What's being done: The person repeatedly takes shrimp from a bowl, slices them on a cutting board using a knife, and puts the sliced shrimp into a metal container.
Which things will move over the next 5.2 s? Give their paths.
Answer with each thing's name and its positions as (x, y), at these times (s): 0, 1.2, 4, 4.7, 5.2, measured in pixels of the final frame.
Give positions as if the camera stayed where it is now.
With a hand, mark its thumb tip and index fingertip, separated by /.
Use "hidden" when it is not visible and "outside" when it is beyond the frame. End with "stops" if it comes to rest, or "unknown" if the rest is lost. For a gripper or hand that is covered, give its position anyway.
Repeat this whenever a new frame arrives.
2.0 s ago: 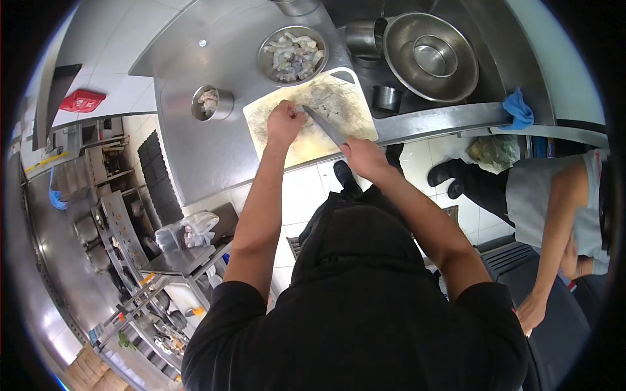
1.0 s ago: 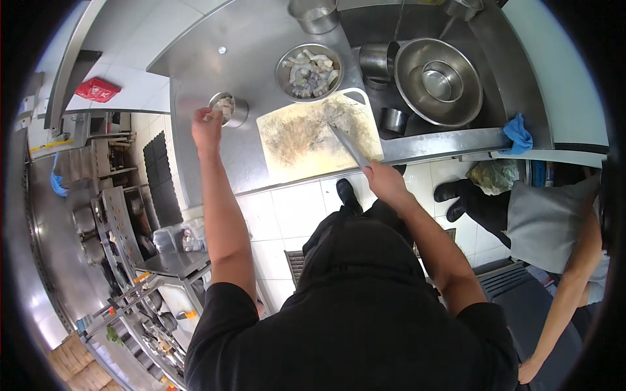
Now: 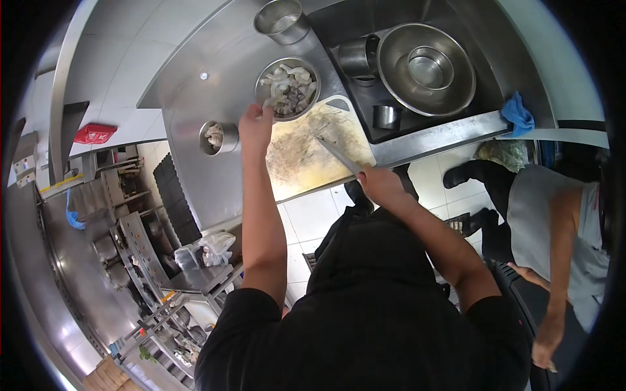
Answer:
orange-handled chef's knife: (348, 163) (311, 156) (323, 152) (316, 153) (315, 166)
raw peeled shrimp: (268, 103) (281, 151) (270, 161) (272, 161) (275, 158)
left hand: (270, 108)/(265, 109) (288, 157)/(284, 153) (282, 164)/(276, 161) stops
right hand: (360, 176)/(367, 173) (329, 165)/(329, 161) unknown

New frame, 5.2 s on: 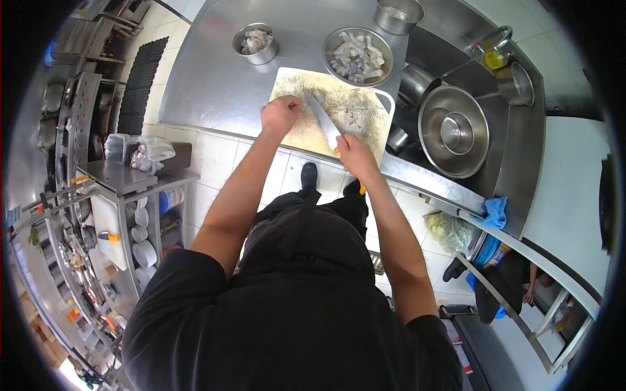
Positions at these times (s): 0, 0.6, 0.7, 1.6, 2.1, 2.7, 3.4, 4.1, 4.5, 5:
orange-handled chef's knife: (331, 134) (325, 142) (324, 140) (319, 155) (352, 125) (345, 123) (352, 120) (345, 110) (345, 136) (340, 148)
raw peeled shrimp: (297, 101) (300, 102) (299, 103) (296, 108) (302, 100) (302, 94) (303, 87) (319, 89) stops
left hand: (298, 107)/(297, 105) (299, 107)/(297, 104) (299, 109)/(296, 106) (296, 111)/(293, 111) (295, 111)/(307, 102) (276, 91)/(274, 90) (302, 90)/(301, 85) (318, 96)/(317, 90) stops
right hand: (339, 138)/(341, 147) (330, 151)/(332, 157) (329, 147)/(331, 154) (327, 170)/(331, 176) (356, 147)/(361, 137) unknown

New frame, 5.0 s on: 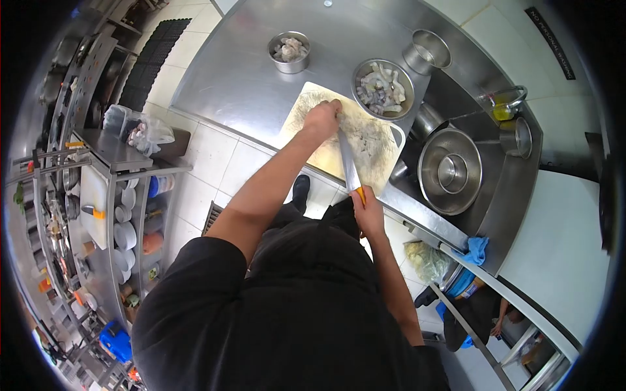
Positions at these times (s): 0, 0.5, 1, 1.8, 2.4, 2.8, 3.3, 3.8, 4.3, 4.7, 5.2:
orange-handled chef's knife: (351, 173) (357, 170) (357, 171) (372, 148) (361, 148) (364, 145) (367, 157) (367, 155) (369, 155) (367, 150) (367, 148)
raw peeled shrimp: (338, 113) (340, 115) hidden hidden hidden (257, 43) hidden hidden hidden hidden hidden
left hand: (336, 118)/(337, 110) (335, 118)/(340, 116) (330, 129)/(340, 116) (267, 137)/(264, 127) (264, 144)/(264, 136) (260, 47)/(256, 38) (377, 87)/(381, 81) (386, 86)/(392, 80) (378, 80)/(377, 75) (356, 69)/(355, 65) (349, 92)/(347, 81)
right hand: (354, 193)/(359, 190) (360, 189)/(366, 188) (360, 190)/(365, 188) (356, 168)/(365, 158) (361, 161)/(368, 154) (365, 167)/(376, 162) (361, 170)/(369, 168) (365, 170)/(372, 167) stops

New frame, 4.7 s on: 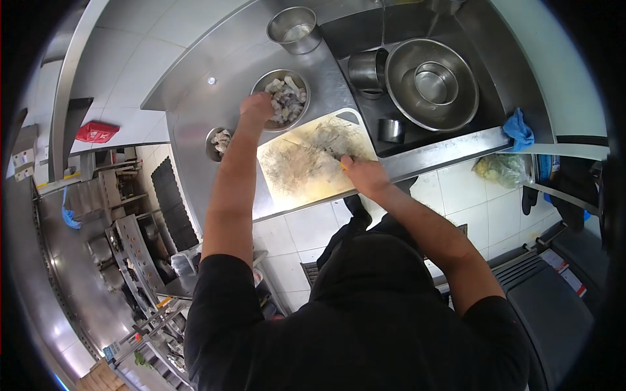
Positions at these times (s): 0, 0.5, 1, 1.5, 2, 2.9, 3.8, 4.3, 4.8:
orange-handled chef's knife: (333, 156) (331, 154) (338, 177) (333, 184) (337, 180) (319, 189) (324, 204) (338, 205) (351, 197)
raw peeled shrimp: hidden (263, 138) (294, 165) (295, 172) (290, 170) (289, 171) (289, 176) (290, 178) (229, 157)
left hand: (269, 107)/(267, 103) (272, 137)/(261, 132) (299, 174)/(293, 167) (298, 175)/(293, 170) (293, 174)/(287, 174) (290, 177)/(287, 173) (290, 179)/(285, 181) (285, 183)/(287, 175) (230, 164)/(228, 160)
right hand: (346, 171)/(350, 164) (348, 171)/(353, 163) (355, 194)/(361, 186) (347, 199)/(352, 191) (352, 191)/(360, 184) (324, 194)/(332, 196) (334, 214)/(344, 214) (348, 217)/(360, 215) (363, 211)/(374, 211)

